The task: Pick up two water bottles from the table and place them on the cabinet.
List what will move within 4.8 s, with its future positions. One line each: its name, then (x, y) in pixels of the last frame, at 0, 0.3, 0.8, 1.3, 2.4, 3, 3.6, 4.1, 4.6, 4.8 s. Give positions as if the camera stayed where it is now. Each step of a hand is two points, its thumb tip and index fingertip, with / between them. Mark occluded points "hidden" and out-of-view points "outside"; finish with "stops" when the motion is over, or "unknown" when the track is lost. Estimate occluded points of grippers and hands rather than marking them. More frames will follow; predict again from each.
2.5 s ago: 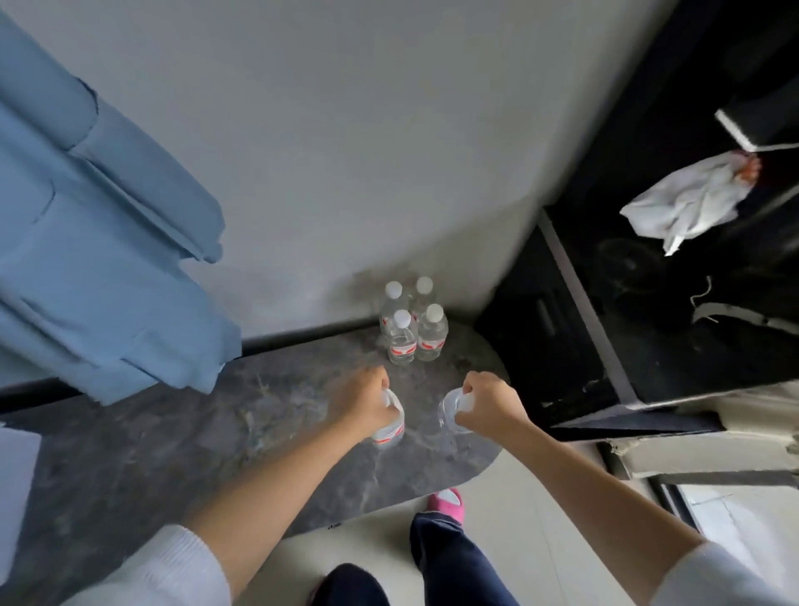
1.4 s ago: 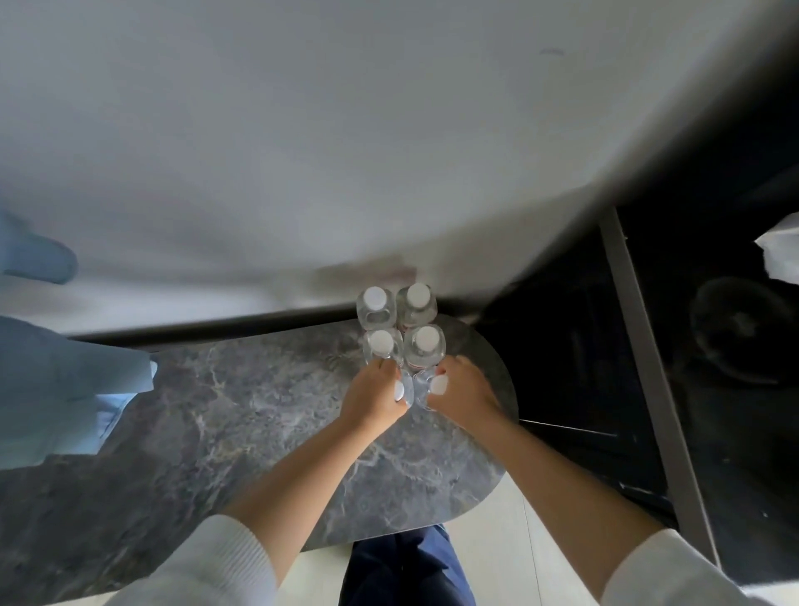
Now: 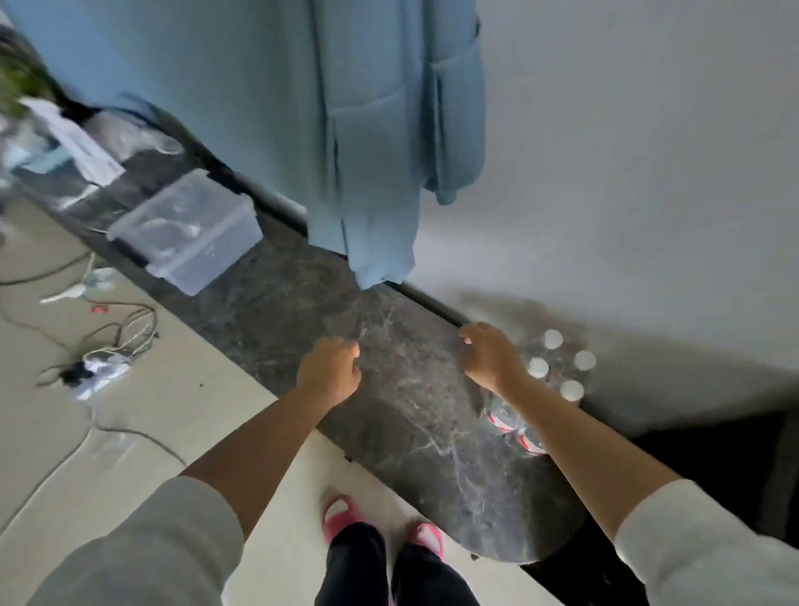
left hand: (354, 360)/(353, 348) (102, 394)/(105, 372) outside outside unknown
right hand: (469, 349)/(460, 337) (241, 321)/(237, 311) outside outside unknown

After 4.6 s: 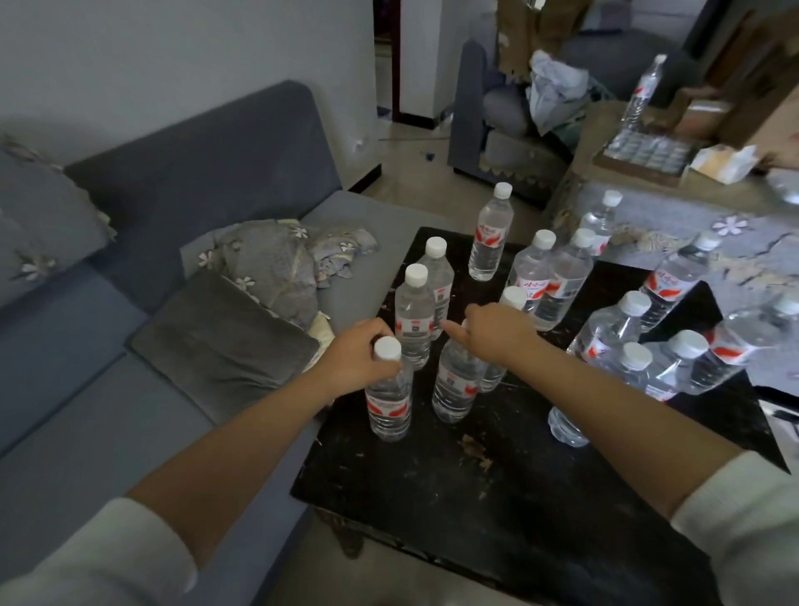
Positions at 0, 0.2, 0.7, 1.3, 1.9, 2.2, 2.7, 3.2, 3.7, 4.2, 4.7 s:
clear water bottle with red label: (388, 394) (388, 396) (387, 395) outside hidden hidden hidden hidden hidden hidden hidden
clear water bottle with red label: (458, 377) (459, 382) (465, 411) outside hidden hidden hidden hidden hidden hidden hidden
left hand: (397, 365)/(396, 348) (399, 367)/(405, 353) (410, 360)/(397, 359) outside unknown
right hand: (441, 322)/(468, 324) (449, 330)/(464, 324) (468, 372)/(484, 344) outside unknown

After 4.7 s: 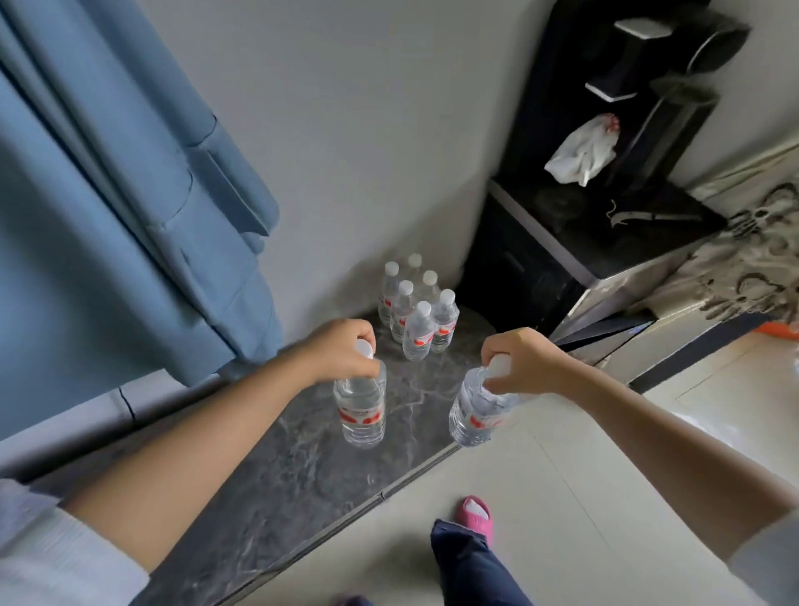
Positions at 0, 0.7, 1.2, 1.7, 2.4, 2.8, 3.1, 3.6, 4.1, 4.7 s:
clear water bottle with red label: (361, 400) (436, 358) (437, 356) (435, 353) (432, 356) (432, 356) hidden hidden hidden hidden
clear water bottle with red label: (479, 405) (480, 336) (457, 330) (457, 322) (461, 318) (472, 329) hidden hidden hidden hidden
left hand: (374, 366)/(371, 357) (442, 338)/(438, 332) (444, 338)/(431, 336) (444, 334)/(431, 332) (428, 348)/(412, 342) (377, 432)/(368, 434) outside unknown
right hand: (487, 384)/(490, 376) (489, 331)/(482, 331) (470, 332)/(460, 327) (461, 324)/(453, 319) (465, 320)/(454, 310) (416, 337)/(411, 337) (338, 461)/(332, 464) outside unknown

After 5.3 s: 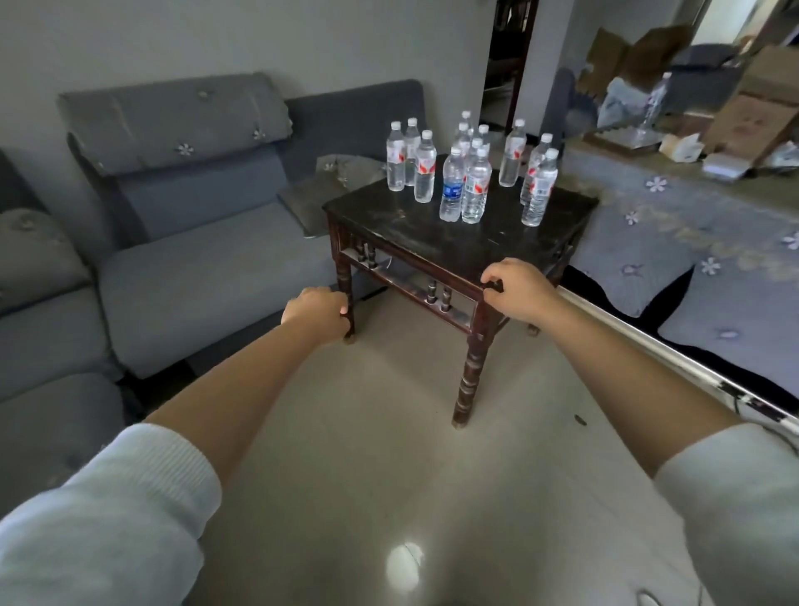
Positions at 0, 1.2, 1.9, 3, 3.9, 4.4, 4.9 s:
clear water bottle with red label: (424, 167) (424, 167) (424, 173) (426, 193) (466, 359) (551, 594) outside
water bottle with blue label: (452, 186) (452, 186) (452, 189) (437, 206) (378, 417) outside outside
left hand: (342, 315)/(340, 306) (369, 153)/(369, 153) (429, 139)/(438, 127) (429, 162)/(431, 160) (463, 323)/(466, 313) (562, 590)/(580, 604) outside
right hand: (486, 289)/(482, 278) (445, 150)/(448, 141) (454, 163)/(451, 162) (432, 179)/(445, 179) (397, 368)/(395, 388) outside unknown

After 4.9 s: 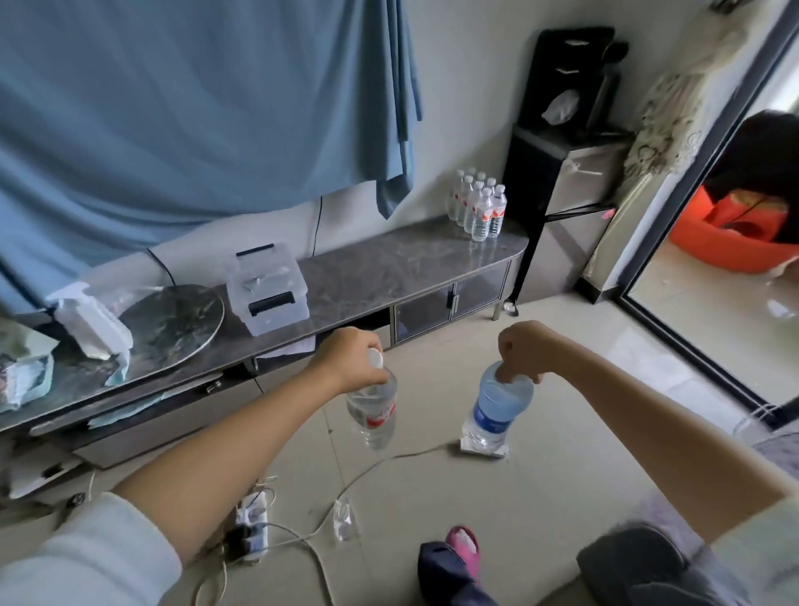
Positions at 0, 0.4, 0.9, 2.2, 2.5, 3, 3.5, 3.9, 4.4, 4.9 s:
clear water bottle with red label: (373, 404) (405, 297) (427, 229) (501, 185) (499, 203) (500, 207) (498, 206) (496, 204) stops
water bottle with blue label: (498, 407) (498, 309) (508, 242) (533, 206) (522, 215) (509, 219) (508, 218) stops
left hand: (388, 370)/(381, 357) (412, 273)/(412, 267) (433, 213)/(431, 204) (502, 187)/(496, 181) (499, 202)/(496, 205) (495, 209)/(499, 210) (500, 209)/(492, 211) (498, 206)/(490, 207) (500, 206)/(490, 207) (494, 202)/(485, 207)
right hand: (499, 374)/(513, 371) (503, 276)/(510, 270) (510, 214)/(516, 208) (539, 194)/(539, 184) (534, 198)/(525, 201) (518, 204)/(508, 208) (512, 203)/(510, 205) (509, 201)/(507, 202) stops

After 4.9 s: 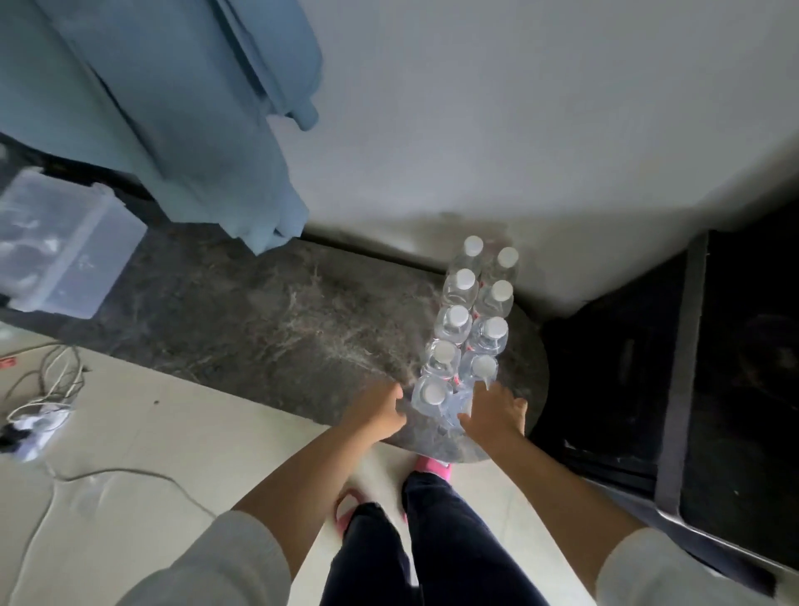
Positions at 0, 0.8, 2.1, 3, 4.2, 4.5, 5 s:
left hand: (400, 406)/(396, 387) outside unknown
right hand: (461, 407)/(477, 384) outside outside unknown

